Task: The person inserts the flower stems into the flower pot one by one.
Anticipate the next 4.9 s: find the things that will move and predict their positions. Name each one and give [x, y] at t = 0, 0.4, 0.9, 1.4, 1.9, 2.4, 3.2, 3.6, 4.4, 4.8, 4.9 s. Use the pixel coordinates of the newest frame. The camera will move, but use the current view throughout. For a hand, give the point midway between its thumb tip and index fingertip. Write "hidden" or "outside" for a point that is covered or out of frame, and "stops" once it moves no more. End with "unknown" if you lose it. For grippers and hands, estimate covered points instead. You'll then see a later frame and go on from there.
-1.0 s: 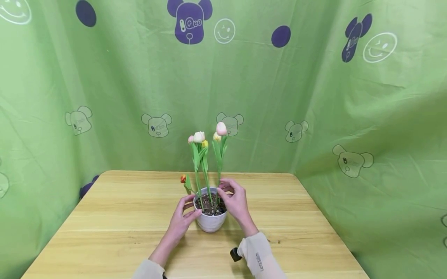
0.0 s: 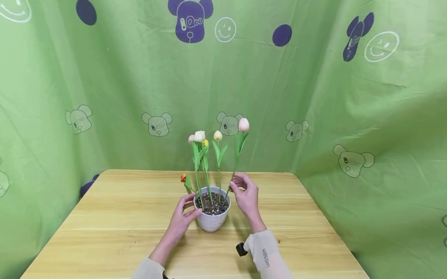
pale pink tulip stem: [237, 157] [236, 160] [237, 164] [234, 166] [238, 167] [235, 167] [233, 170] [235, 171] [240, 171] stops
right hand: [243, 178] [241, 181] [241, 188] [239, 191] [240, 186] [239, 187] [237, 191] stops

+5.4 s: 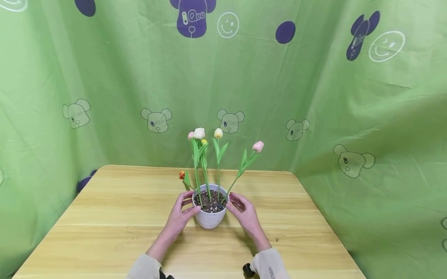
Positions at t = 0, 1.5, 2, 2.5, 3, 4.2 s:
orange-red tulip stem: [186, 182] [178, 193] [179, 192] [173, 179] [168, 156] [207, 152]
left hand: [209, 198] [187, 208] [187, 207] [184, 198] [184, 183] [218, 182]

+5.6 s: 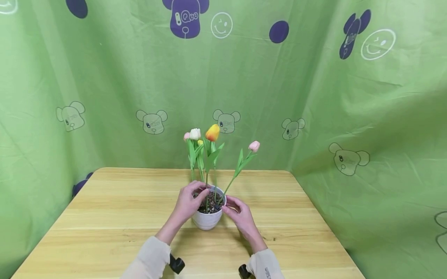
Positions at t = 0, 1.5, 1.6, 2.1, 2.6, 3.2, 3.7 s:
orange-red tulip stem: [208, 165] [215, 177] [216, 176] [211, 173] [209, 172] [212, 175] hidden
left hand: [221, 188] [223, 198] [223, 198] [223, 191] stops

